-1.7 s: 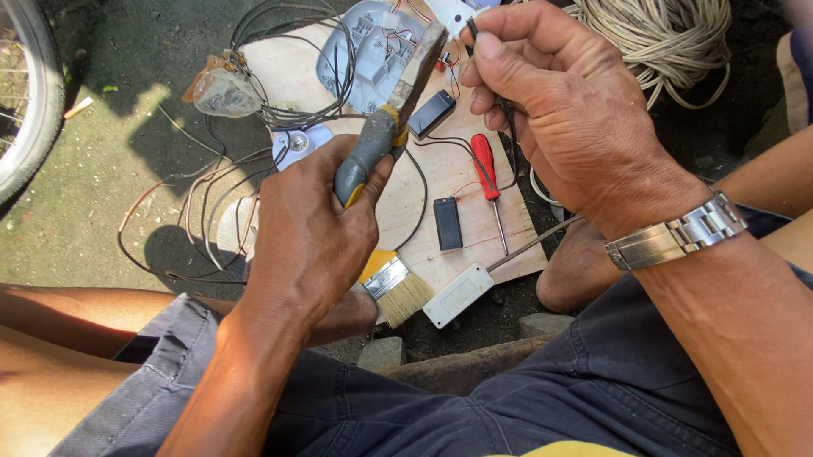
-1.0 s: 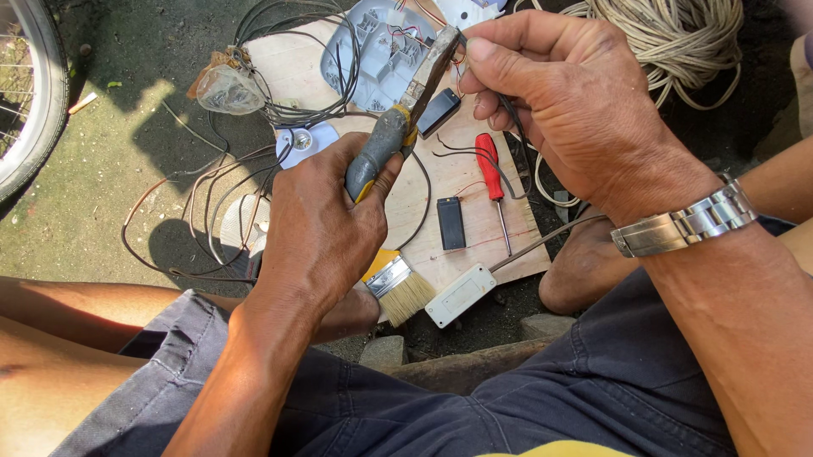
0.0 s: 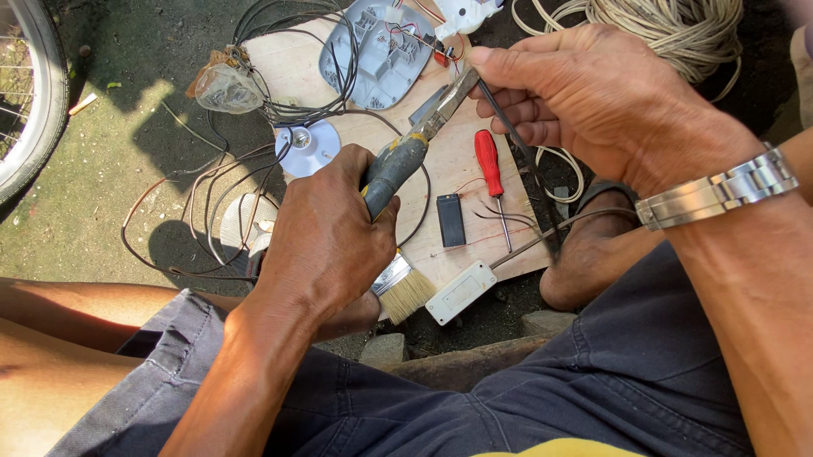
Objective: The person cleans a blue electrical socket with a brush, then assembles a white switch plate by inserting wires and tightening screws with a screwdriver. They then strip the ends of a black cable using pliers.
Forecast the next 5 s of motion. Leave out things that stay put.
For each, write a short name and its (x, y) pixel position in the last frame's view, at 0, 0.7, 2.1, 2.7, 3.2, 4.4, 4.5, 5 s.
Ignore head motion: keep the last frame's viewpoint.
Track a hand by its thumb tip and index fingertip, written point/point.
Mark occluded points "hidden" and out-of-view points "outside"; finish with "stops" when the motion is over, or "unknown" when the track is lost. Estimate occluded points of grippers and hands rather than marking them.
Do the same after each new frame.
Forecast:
grey and yellow pliers: (415, 140) (401, 133) (375, 131) (460, 21) (499, 64) (489, 52) (482, 45) (488, 47)
short black cable: (541, 188) (528, 171) (476, 216) (544, 147) (551, 158) (528, 192) (534, 180) (582, 167)
left hand: (393, 200)/(376, 190) (387, 199)/(375, 189) (332, 187)/(325, 164) (350, 95)/(382, 62) (415, 104)/(425, 68) (407, 92)/(426, 27) (405, 100)/(422, 33) (465, 107)/(445, 117)
right hand: (482, 56)/(477, 87) (483, 45)/(476, 57) (469, 65)/(466, 93) outside/(566, 13) (609, 47)/(587, 76) (614, 32)/(591, 62) (618, 11)/(590, 44) (602, 31)/(597, 3)

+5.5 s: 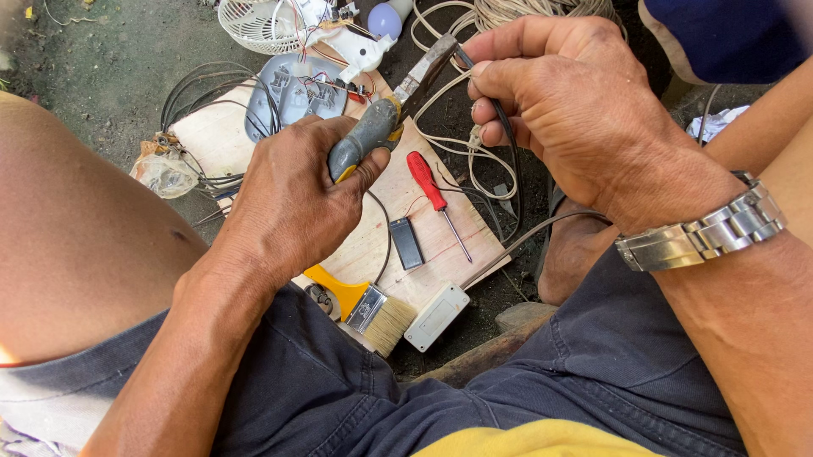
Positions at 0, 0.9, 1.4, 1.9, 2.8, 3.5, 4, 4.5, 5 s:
grey and yellow pliers: (390, 107) (392, 110) (384, 120) (390, 124) (390, 126) (385, 126) (385, 125) (386, 128) (381, 140)
short black cable: (518, 190) (518, 188) (522, 184) (494, 172) (516, 168) (515, 170) (518, 173) (520, 172) (493, 174)
left hand: (385, 159)/(371, 142) (386, 160)/(371, 140) (376, 169)/(366, 172) (405, 187)/(379, 204) (398, 187)/(389, 198) (384, 183)/(369, 167) (382, 183)/(366, 167) (383, 188)/(368, 164) (363, 196)/(344, 196)
right hand: (479, 70)/(464, 59) (479, 67)/(467, 57) (469, 86)/(458, 68) (459, 76)/(451, 69) (469, 75)/(463, 62) (469, 70)/(463, 63) (471, 71)/(464, 66) (470, 77)/(464, 72) (465, 71)/(458, 79)

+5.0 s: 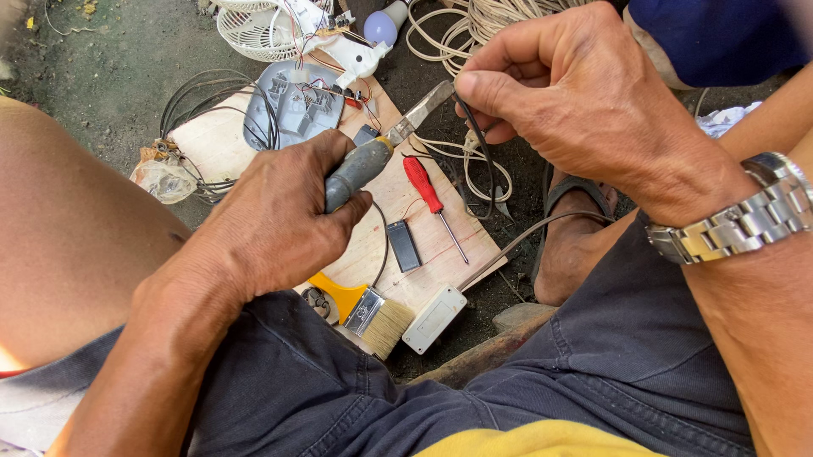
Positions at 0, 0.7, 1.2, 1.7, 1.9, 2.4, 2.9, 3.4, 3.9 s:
grey and yellow pliers: (381, 145) (364, 179) (354, 178) (350, 159) (361, 150) (387, 140) (371, 130) (376, 144) (373, 140)
short black cable: (492, 180) (458, 224) (446, 240) (448, 210) (483, 191) (470, 189) (491, 194) stops
left hand: (362, 200)/(343, 199) (316, 231)/(328, 207) (331, 230)/(320, 204) (331, 202)/(318, 175) (343, 199)/(332, 189) (409, 222)/(395, 221) (388, 188)/(374, 187) (394, 190)/(390, 182) (395, 184)/(388, 183)
right hand: (465, 78)/(458, 85) (440, 130)/(445, 154) (436, 125)/(436, 149) (437, 100)/(427, 114) (440, 89)/(420, 73) (461, 69)/(440, 44) (448, 76)/(434, 58) (451, 82)/(437, 72) (443, 82)/(438, 77)

